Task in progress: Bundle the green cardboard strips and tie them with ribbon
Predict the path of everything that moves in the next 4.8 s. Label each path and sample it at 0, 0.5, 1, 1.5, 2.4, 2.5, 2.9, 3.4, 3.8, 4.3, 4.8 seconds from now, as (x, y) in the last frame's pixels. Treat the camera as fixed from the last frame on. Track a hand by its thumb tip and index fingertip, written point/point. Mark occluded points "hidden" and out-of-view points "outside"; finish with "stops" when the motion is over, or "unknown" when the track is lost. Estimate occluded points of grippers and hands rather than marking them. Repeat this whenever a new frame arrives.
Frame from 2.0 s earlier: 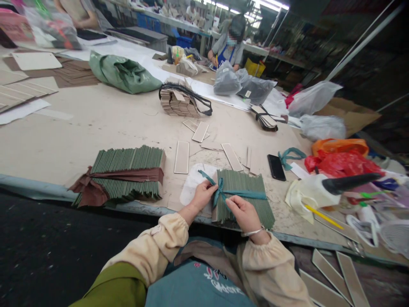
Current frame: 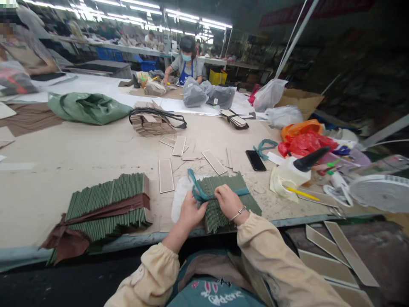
bundle of green cardboard strips: (227, 201) (227, 201) (227, 201) (231, 204) (229, 205) (228, 203) (229, 203) (218, 203) (226, 203) (229, 202) (233, 201)
teal ribbon: (206, 196) (188, 199) (183, 201) stops
beige-faced cardboard strip: hidden hidden hidden hidden (272, 188) (277, 185) (249, 179) (217, 157) (208, 161) stops
left hand: (205, 202)/(206, 198) (188, 194)/(186, 195) (189, 215)/(184, 208) (200, 216)/(195, 219) (195, 210)/(191, 215) (196, 209)/(194, 214) (204, 208)/(199, 208) (205, 211)/(199, 203) (205, 211)/(199, 202) (207, 213)/(194, 202) (206, 209)/(201, 205)
right hand: (217, 193)/(215, 197) (276, 175)/(278, 179) unknown

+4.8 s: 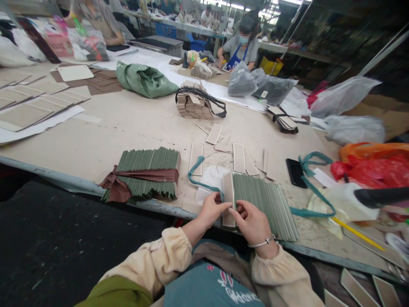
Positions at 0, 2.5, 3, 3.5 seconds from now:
beige-faced cardboard strip: (228, 196) (247, 157) stops
beige-faced cardboard strip: hidden outside (322, 293) (266, 224)
right hand: (232, 209)/(235, 204) outside unknown

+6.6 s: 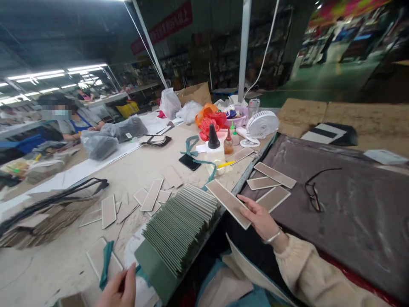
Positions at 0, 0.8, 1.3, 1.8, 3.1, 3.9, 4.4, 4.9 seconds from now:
bundle of green cardboard strips: (179, 232) (187, 218) (189, 220) (189, 218) (178, 233) (174, 238) stops
teal ribbon: (141, 273) (141, 273) (141, 273) (141, 273) (141, 273) (127, 286) (126, 305) (173, 205)
beige-faced cardboard strip: (229, 203) (227, 190) (220, 188) hidden hidden hidden hidden hidden
left hand: (138, 263)/(135, 268) (218, 198)/(212, 196) (212, 197)/(208, 196) (213, 198)/(208, 200) (122, 289)/(119, 284) (131, 280)/(135, 274) (129, 302)/(139, 288) (133, 276)/(144, 263)
right hand: (241, 208)/(238, 198) (237, 193)/(234, 189) (230, 189)/(228, 187) unknown

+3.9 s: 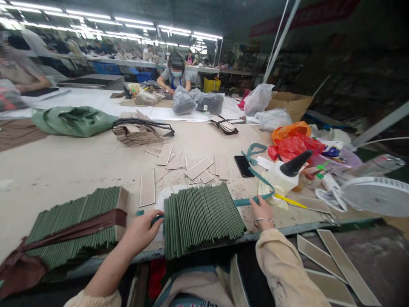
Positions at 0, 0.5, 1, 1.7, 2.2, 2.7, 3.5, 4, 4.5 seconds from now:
teal ribbon: (157, 218) (154, 232) (237, 200) (176, 214) (173, 225) (173, 214) (177, 220) (149, 246) (155, 225)
left hand: (162, 218)/(164, 215) (162, 236)/(169, 232) (177, 224)/(185, 220) (185, 193)/(187, 201) (182, 206)/(187, 211) (176, 214)/(186, 204) (165, 221)/(167, 224) unknown
right hand: (251, 198)/(255, 195) (253, 195)/(253, 193) (249, 188)/(248, 179) (182, 205)/(179, 208) (188, 217)/(184, 221) (184, 210)/(173, 213) (210, 203)/(205, 198) (158, 226)/(147, 226) (142, 217)/(142, 218)

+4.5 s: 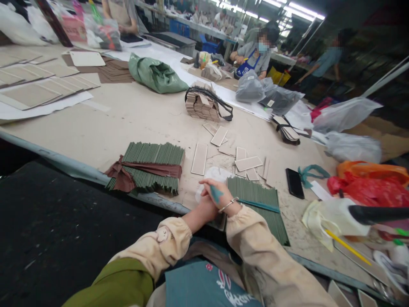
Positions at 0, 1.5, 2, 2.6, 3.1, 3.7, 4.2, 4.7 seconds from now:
teal ribbon: (216, 194) (232, 204) (224, 202) (223, 194) (221, 194) (225, 198) (229, 199) (234, 192)
right hand: (206, 182)/(203, 183) (266, 196)/(269, 189) (217, 185)/(211, 181) (229, 198)/(226, 193) (227, 197)/(225, 190) (229, 193)/(227, 197) (234, 193)/(233, 198) unknown

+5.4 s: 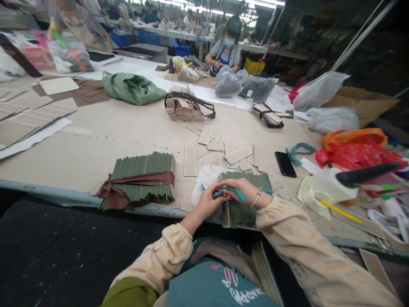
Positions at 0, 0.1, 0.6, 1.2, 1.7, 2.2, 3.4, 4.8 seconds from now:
teal ribbon: (227, 194) (227, 193) (225, 191) (224, 191) (221, 189) (212, 194) (216, 189) (218, 206)
left hand: (228, 198)/(226, 190) (229, 198)/(228, 191) (224, 192)/(225, 192) (221, 191)/(218, 198) (217, 191)/(216, 198) unknown
right hand: (224, 192)/(219, 189) (225, 192)/(220, 188) (227, 189)/(224, 187) (227, 193)/(227, 196) (225, 188)/(224, 193) (216, 198)/(217, 197) (220, 192)/(224, 201) (229, 195)/(225, 195)

